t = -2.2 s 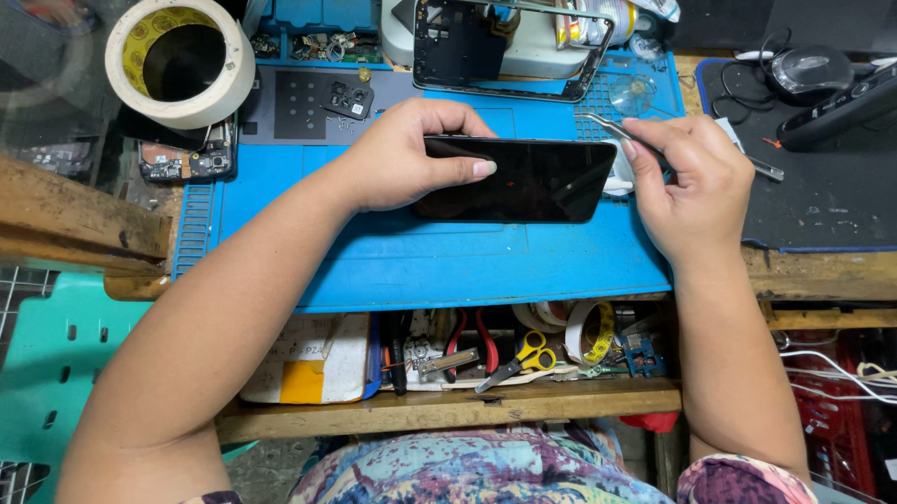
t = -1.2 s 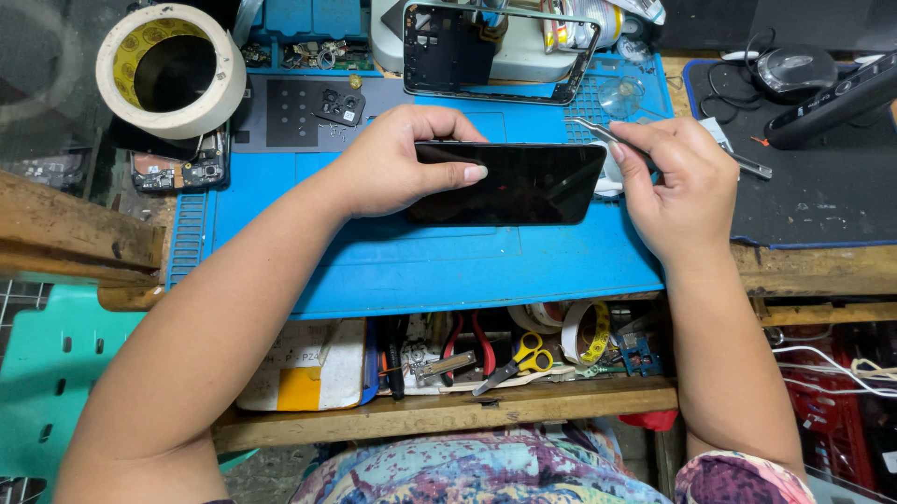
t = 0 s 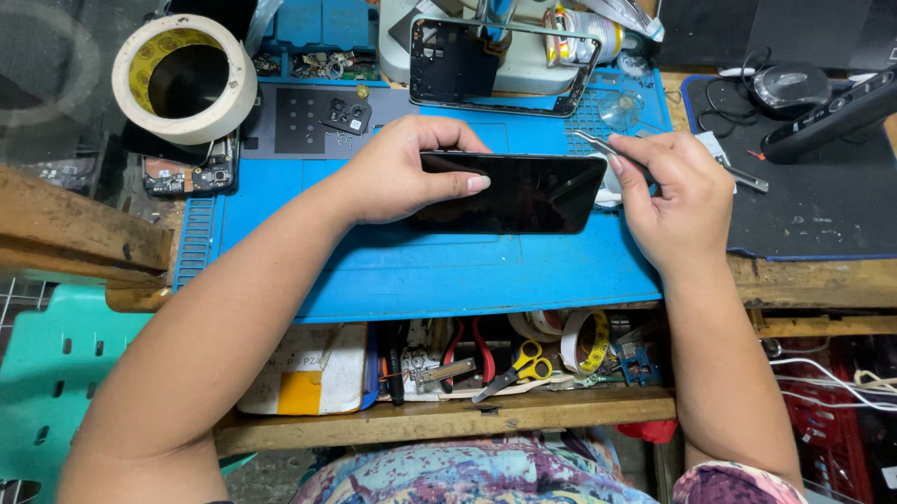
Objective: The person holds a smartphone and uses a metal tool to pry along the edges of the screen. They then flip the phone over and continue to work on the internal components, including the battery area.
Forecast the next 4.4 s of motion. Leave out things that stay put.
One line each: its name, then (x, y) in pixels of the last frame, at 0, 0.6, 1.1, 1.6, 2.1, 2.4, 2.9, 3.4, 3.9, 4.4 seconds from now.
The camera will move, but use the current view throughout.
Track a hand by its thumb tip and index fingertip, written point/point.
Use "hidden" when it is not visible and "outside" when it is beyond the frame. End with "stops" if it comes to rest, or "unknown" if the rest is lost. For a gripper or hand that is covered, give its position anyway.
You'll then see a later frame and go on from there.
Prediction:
curved metal tweezers: (626, 160) (632, 165) (633, 166) (636, 163) (636, 165) (639, 166) (638, 168) (638, 168) (637, 164) (645, 165)

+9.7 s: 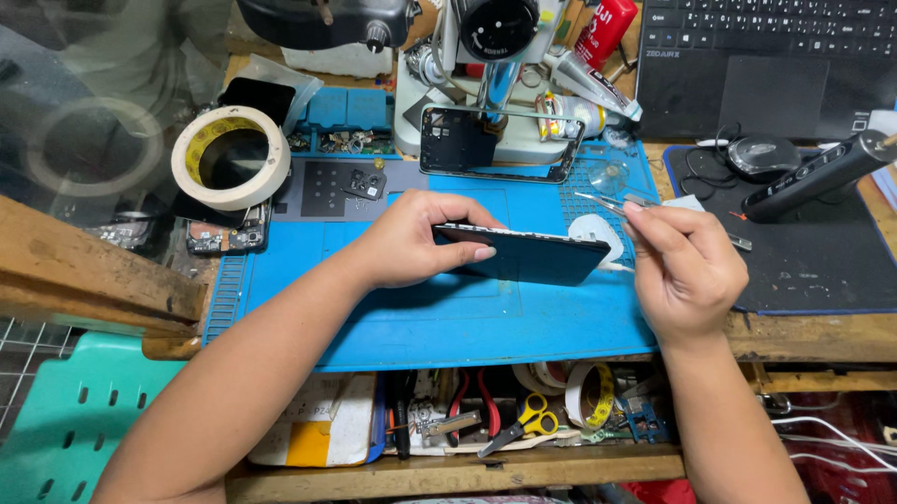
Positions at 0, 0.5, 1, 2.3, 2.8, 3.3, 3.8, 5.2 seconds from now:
curved metal tweezers: (634, 216) (630, 222) (627, 222) (587, 251) stops
right hand: (627, 216)/(634, 205) (625, 223)/(628, 211) (628, 226)/(626, 215) (594, 259)/(565, 241) (588, 258)/(559, 244) stops

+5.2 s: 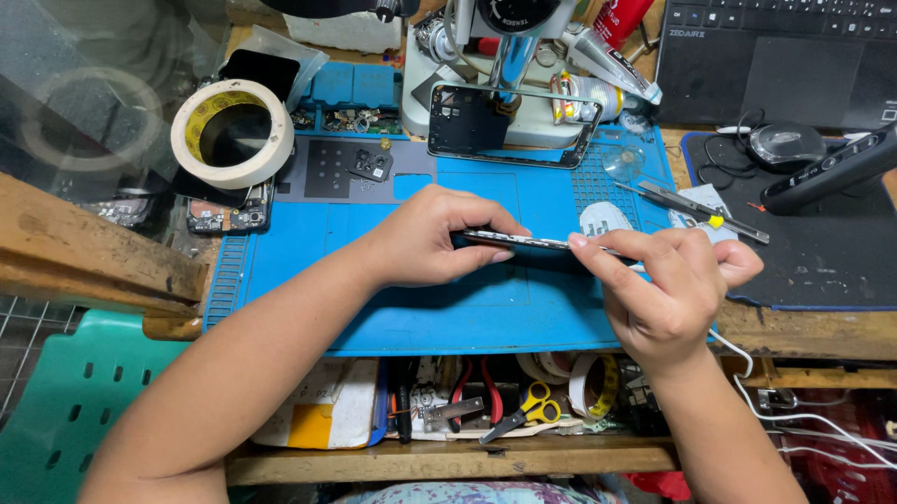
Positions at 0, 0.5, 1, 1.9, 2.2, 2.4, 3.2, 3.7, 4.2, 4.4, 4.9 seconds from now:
curved metal tweezers: (601, 249) (601, 250) (602, 252) (604, 250) (603, 250) (604, 251) (608, 246) (617, 245) (612, 245) (674, 212) (708, 188)
left hand: (502, 260)/(520, 241) (501, 260)/(519, 241) (502, 261)/(520, 242) (503, 260)/(521, 240) (502, 260)/(520, 241) (502, 260)/(520, 241) (501, 261)/(519, 241) (502, 261)/(521, 242) (501, 263)/(518, 243) (503, 253)/(519, 234) (501, 238)/(512, 219)
right hand: (608, 258)/(576, 240) (608, 257)/(576, 238) (607, 259)/(576, 240) (611, 263)/(577, 238) (609, 260)/(576, 236) (608, 258)/(577, 237) (614, 259)/(589, 235) (613, 244)/(604, 224) (617, 255)/(600, 225) (649, 226)/(647, 204) (693, 189)/(695, 175)

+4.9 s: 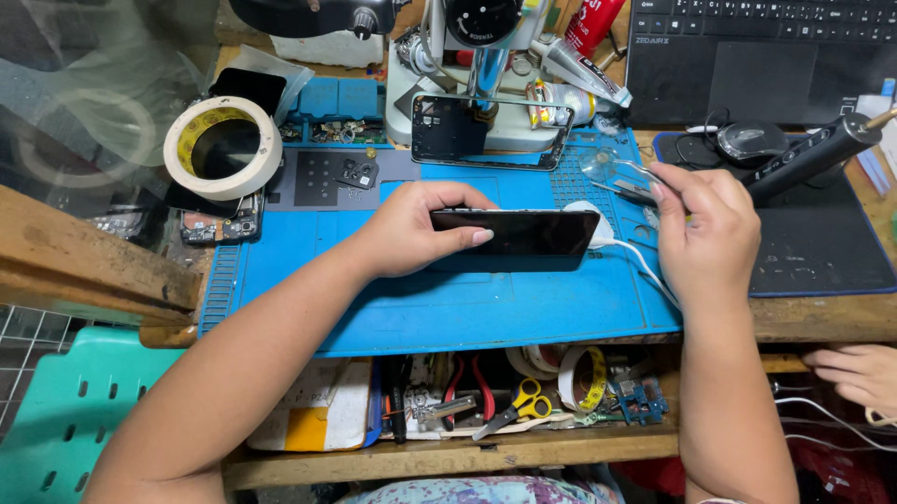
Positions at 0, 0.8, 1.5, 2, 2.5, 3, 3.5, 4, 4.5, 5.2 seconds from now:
black smartphone: (510, 238) (497, 245) (491, 247) (491, 251) (488, 253) stops
curved metal tweezers: (669, 186) (649, 219) (648, 232) (655, 249) stops
left hand: (483, 239)/(492, 222) (474, 238)/(482, 220) (471, 240)/(475, 212) (471, 243)/(484, 213) (470, 246)/(485, 215) (470, 249)/(486, 217) (474, 221)/(486, 191) (465, 186)/(462, 178) stops
right hand: (657, 188)/(658, 175) (627, 218)/(629, 205) (620, 229)/(623, 213) (513, 302)/(511, 215) (509, 299)/(503, 221) (508, 302)/(501, 225) (504, 295)/(511, 206) (542, 244)/(563, 253) (566, 224)/(566, 215) (564, 225)/(563, 217)

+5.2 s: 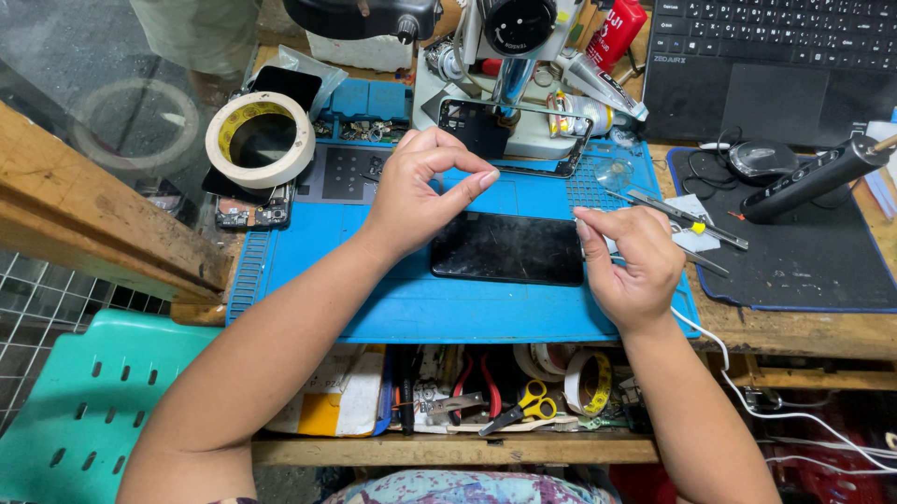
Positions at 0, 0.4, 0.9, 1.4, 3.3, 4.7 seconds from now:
left hand: (490, 183)/(486, 174) (491, 184)/(487, 175) (491, 183)/(486, 174) (491, 186)/(497, 172) outside (31, 190)/(5, 178)

